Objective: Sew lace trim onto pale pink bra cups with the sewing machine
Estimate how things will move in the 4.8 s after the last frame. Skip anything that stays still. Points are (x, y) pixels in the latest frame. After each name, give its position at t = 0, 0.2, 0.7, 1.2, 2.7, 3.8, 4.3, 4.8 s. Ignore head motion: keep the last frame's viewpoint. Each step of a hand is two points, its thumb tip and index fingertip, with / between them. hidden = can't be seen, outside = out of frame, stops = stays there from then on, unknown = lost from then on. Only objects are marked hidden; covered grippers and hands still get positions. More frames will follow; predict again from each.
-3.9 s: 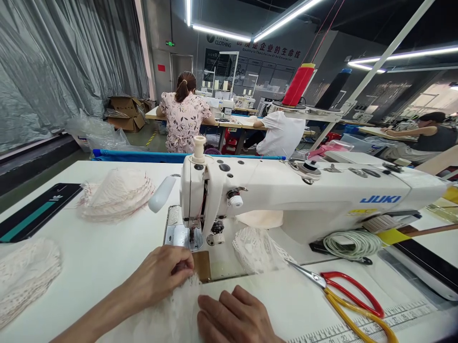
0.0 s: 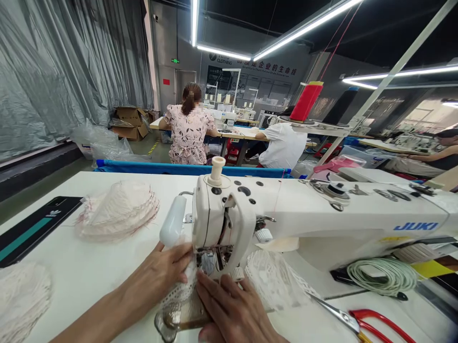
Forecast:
pale pink lace bra cup: (182, 281) (180, 272) (182, 275) (183, 264) (180, 266) (195, 296) (192, 287) (192, 277)
left hand: (183, 267)/(195, 272) (182, 290)/(182, 295) (179, 287)/(184, 297) (188, 301)/(198, 289) (182, 274)/(197, 263) (196, 320)/(206, 301) (190, 295)/(204, 279) (197, 304)/(200, 315)
right hand: (198, 342)/(198, 286) (198, 331)/(198, 289) (197, 328)/(197, 289) (202, 318)/(201, 297) (202, 319)/(203, 278) (213, 319)/(211, 290) (209, 295)/(207, 274) (214, 334)/(210, 307)

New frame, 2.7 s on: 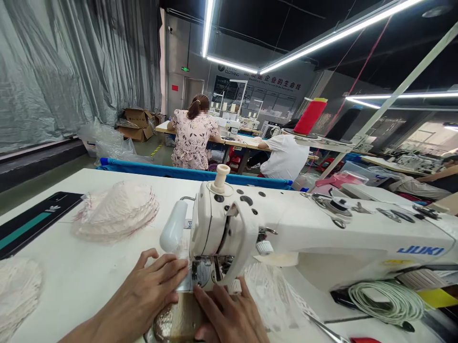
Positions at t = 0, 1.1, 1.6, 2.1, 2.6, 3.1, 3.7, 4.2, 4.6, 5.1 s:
pale pink lace bra cup: (175, 272) (189, 305) (187, 295) (187, 284) (183, 279) (184, 275) (180, 261) (178, 267) (174, 261) (162, 266)
left hand: (177, 280)/(193, 270) (189, 330)/(200, 311) (184, 303)/(200, 287) (190, 314)/(193, 326) (192, 312)/(193, 326) (196, 320)/(202, 314) (191, 299)/(205, 282) (199, 310)/(197, 311) (191, 299)/(197, 282) (193, 308)/(196, 291)
right hand: (195, 330)/(198, 286) (207, 331)/(206, 300) (204, 305)/(203, 283) outside/(204, 318) outside/(202, 323) outside/(204, 329) outside/(201, 297) outside/(200, 301) outside/(200, 299) (208, 323)/(200, 297)

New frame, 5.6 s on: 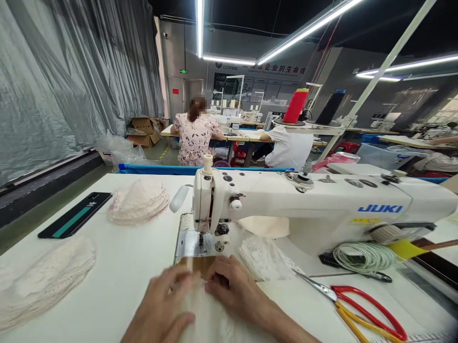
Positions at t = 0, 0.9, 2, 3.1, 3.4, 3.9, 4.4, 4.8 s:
pale pink lace bra cup: (200, 310) (194, 281) (198, 246) (196, 248) (197, 246) (192, 237) (193, 238) (198, 238)
left hand: (185, 297)/(195, 269) (190, 252)/(198, 256) (202, 269)/(210, 266) (197, 266)/(208, 270) (199, 266)/(210, 269) (200, 256)/(209, 255) (197, 259)/(207, 254) (196, 261)/(205, 260)
right hand: (210, 284)/(210, 284) (201, 288)/(207, 278) (215, 261)/(216, 272) (222, 267)/(217, 280) (223, 271)/(217, 281) (208, 266)/(206, 254) (212, 266)/(210, 256) (216, 258)/(222, 259)

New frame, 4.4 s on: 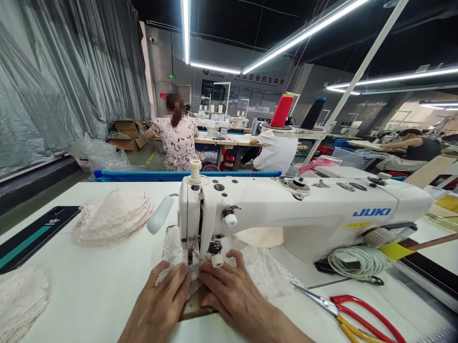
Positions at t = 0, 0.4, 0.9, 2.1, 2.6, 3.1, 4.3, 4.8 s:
pale pink lace bra cup: (179, 257) (184, 258) (180, 258) (160, 274) outside hidden (138, 308) (135, 298)
left hand: (183, 284)/(195, 276) (182, 289)/(194, 284) (178, 286)/(193, 282) (169, 308)/(165, 306) outside unknown
right hand: (201, 292)/(199, 279) (206, 282)/(213, 281) (202, 294)/(200, 277) (198, 312)/(198, 298) outside unknown

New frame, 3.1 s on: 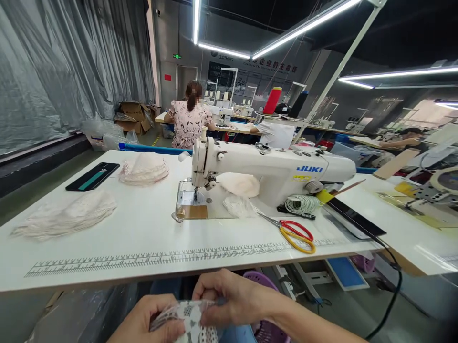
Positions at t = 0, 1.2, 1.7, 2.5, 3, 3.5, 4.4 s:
pale pink lace bra cup: (188, 322) (170, 209) (169, 202) (165, 205) (169, 202) (172, 198) (176, 188)
left hand: (191, 325)/(173, 334) (187, 196)/(183, 196) (190, 201)/(197, 205) (189, 208)/(195, 209) (190, 201)/(196, 202) (191, 199)/(198, 199) (192, 203)/(199, 202)
right hand: (202, 328)/(193, 314) (197, 213)/(192, 210) (201, 204)/(197, 206) (200, 203)/(192, 198) (207, 212)/(198, 210) (204, 210)/(199, 209) (198, 214)/(196, 203)

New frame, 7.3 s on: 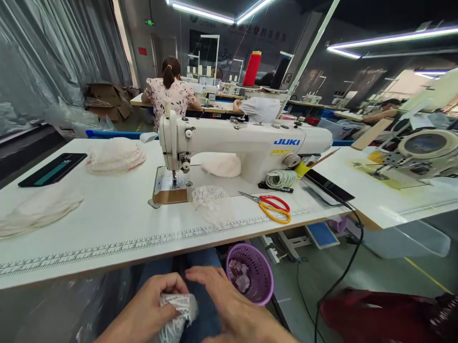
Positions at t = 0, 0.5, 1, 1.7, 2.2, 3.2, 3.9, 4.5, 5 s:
pale pink lace bra cup: (175, 316) (161, 328) (171, 315) (172, 311) (170, 301) (165, 212) (180, 204) (176, 204) (176, 201)
left hand: (172, 312)/(183, 305) (172, 330)/(162, 330) (180, 315)/(174, 319) (175, 310)/(179, 301) (172, 296)/(163, 303) (163, 196)/(167, 196) (169, 195)/(179, 196) (166, 193)/(178, 195) (170, 192)/(175, 195)
right hand: outside/(187, 280) (185, 308)/(179, 304) (175, 315)/(183, 309) (180, 304)/(187, 294) (179, 324)/(182, 313) (169, 194)/(173, 192) (185, 189)/(180, 186) (180, 205)/(194, 204) (181, 205)/(182, 196)

